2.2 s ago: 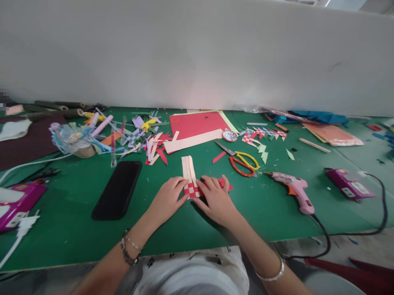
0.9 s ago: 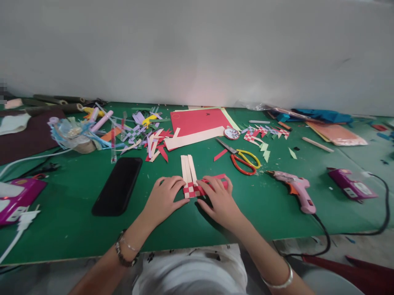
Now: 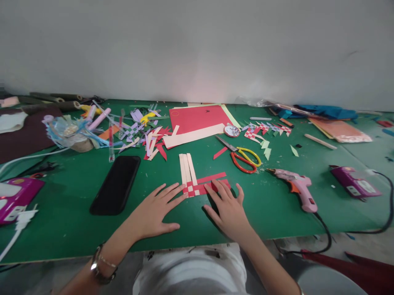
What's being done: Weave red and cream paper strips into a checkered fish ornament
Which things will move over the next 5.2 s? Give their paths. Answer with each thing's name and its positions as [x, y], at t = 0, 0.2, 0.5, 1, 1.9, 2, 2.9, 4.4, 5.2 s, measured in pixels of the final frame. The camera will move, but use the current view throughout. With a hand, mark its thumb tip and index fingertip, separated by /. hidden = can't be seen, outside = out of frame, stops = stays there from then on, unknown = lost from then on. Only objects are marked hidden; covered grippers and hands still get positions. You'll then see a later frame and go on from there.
left hand: [180, 228]/[188, 197] [180, 226]/[188, 197] [180, 228]/[191, 197] [178, 229]/[192, 197] [192, 192]/[196, 182] [194, 196]/[197, 182] [199, 195]/[199, 174] [204, 186]/[201, 183] [191, 182]/[198, 183]
right hand: [205, 202]/[204, 187] [205, 202]/[204, 187] [205, 203]/[204, 188] [206, 203]/[203, 188] [213, 193]/[211, 181] [219, 183]/[218, 172] [209, 183]/[209, 179] [200, 180]/[192, 174] [290, 186]/[302, 183]

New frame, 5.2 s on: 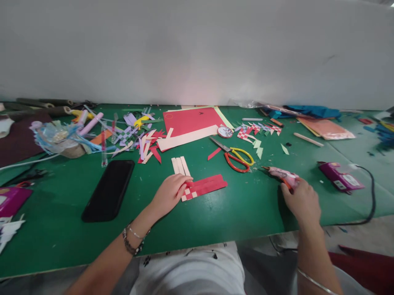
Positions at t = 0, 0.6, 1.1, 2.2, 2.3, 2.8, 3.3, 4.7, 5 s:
pink hot glue gun: [289, 179] [281, 174] [222, 173] [216, 174] [217, 174] [225, 172] [236, 171] [220, 173] [218, 172]
left hand: [185, 183]/[193, 183] [180, 183]/[189, 178] [178, 184]/[187, 176] stops
right hand: [281, 182]/[291, 179] [272, 181]/[281, 182] [220, 184]/[226, 175] [219, 183]/[221, 175] [220, 183]/[222, 175] [229, 180]/[228, 174] [240, 180]/[239, 174] [221, 184]/[226, 174] [221, 182]/[222, 173]

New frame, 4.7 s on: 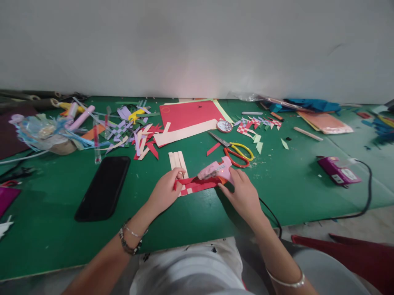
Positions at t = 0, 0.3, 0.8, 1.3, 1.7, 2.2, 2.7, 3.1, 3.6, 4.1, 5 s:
pink hot glue gun: [220, 170] [218, 168] [222, 167] [219, 167] [217, 167] [242, 166] [276, 171] stops
left hand: [177, 182]/[186, 175] [176, 183]/[186, 176] [177, 183]/[186, 176] [177, 182]/[186, 175] [177, 183]/[186, 176] [177, 182]/[185, 177] [177, 182]/[185, 174] [185, 182]/[187, 174] [187, 190]/[188, 182] [188, 195]/[188, 191] [188, 196]/[190, 187]
right hand: [221, 180]/[226, 171] [221, 178]/[222, 169] [225, 177]/[226, 168] [224, 177]/[224, 168] [222, 176]/[221, 168] [238, 178]/[242, 169] [270, 174]/[277, 177] [189, 187]/[187, 171] [185, 186]/[186, 173] [214, 166]/[214, 171] [217, 170]/[217, 175]

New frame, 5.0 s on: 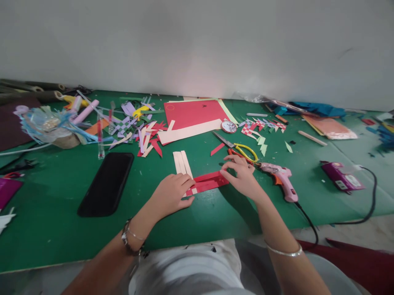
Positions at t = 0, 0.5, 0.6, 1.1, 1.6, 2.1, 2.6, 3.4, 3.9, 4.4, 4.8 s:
red and cream woven paper strips: [193, 183] [193, 182] [193, 182] [193, 182] [193, 182] [194, 184] [194, 183] [192, 183] [192, 183] [195, 185] [193, 172]
left hand: [191, 195]/[193, 187] [190, 194]/[193, 187] [190, 194]/[193, 188] [190, 195]/[192, 188] [190, 195]/[192, 188] [192, 195]/[193, 188] [192, 195]/[194, 186] [186, 187]/[182, 179] [183, 191]/[179, 189] [187, 191]/[184, 192] [189, 179]/[184, 166]
right hand: [221, 170]/[221, 175] [223, 169]/[224, 176] [223, 168]/[224, 175] [222, 168]/[224, 176] [232, 167]/[231, 173] [203, 190]/[199, 182] [211, 186]/[207, 179] [222, 183]/[220, 175] [196, 193]/[191, 173] [201, 192]/[194, 168] [203, 175]/[195, 158]

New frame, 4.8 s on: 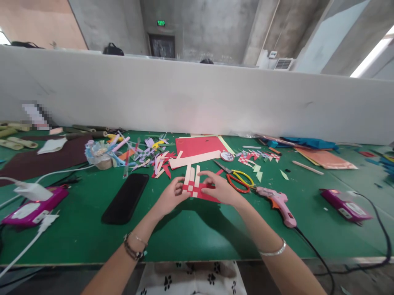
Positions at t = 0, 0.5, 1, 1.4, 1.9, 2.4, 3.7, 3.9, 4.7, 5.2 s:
red and cream woven paper strips: [195, 188] [192, 174] [193, 176] [194, 174] [193, 175] [191, 176] [188, 175] [187, 176] [187, 178] [187, 179]
left hand: [191, 192]/[188, 183] [191, 180]/[187, 167] [190, 179]/[187, 170] [191, 178]/[189, 185] [190, 179]/[190, 185] [191, 181]/[190, 186] [188, 176]/[185, 182] [187, 176]/[186, 180] [188, 179]/[185, 185] [188, 179]/[185, 184]
right hand: [202, 191]/[197, 177] [198, 180]/[195, 168] [197, 184]/[194, 169] [196, 181]/[197, 166] [195, 182]/[196, 168] [194, 182]/[195, 169] [196, 177]/[200, 167] [196, 176]/[197, 176] [193, 183]/[191, 188] [192, 185]/[189, 188]

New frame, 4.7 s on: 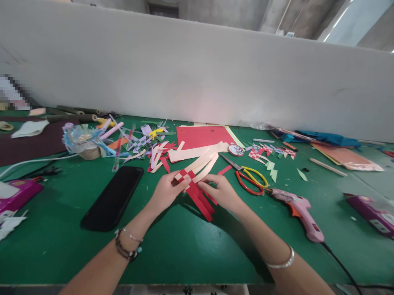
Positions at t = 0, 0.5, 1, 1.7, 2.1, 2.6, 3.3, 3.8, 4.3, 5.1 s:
red and cream woven paper strips: [190, 177] [189, 179] [189, 184] [178, 171] [137, 168] [145, 150] [152, 141] [154, 140] [111, 143] [192, 204]
right hand: [197, 183]/[195, 189] [196, 186]/[192, 189] [233, 157]/[217, 164] [233, 162]/[229, 156] [212, 186]/[199, 178] outside [250, 164]/[233, 181] [208, 177]/[209, 175] [233, 152]/[226, 146] [215, 183]/[211, 182]

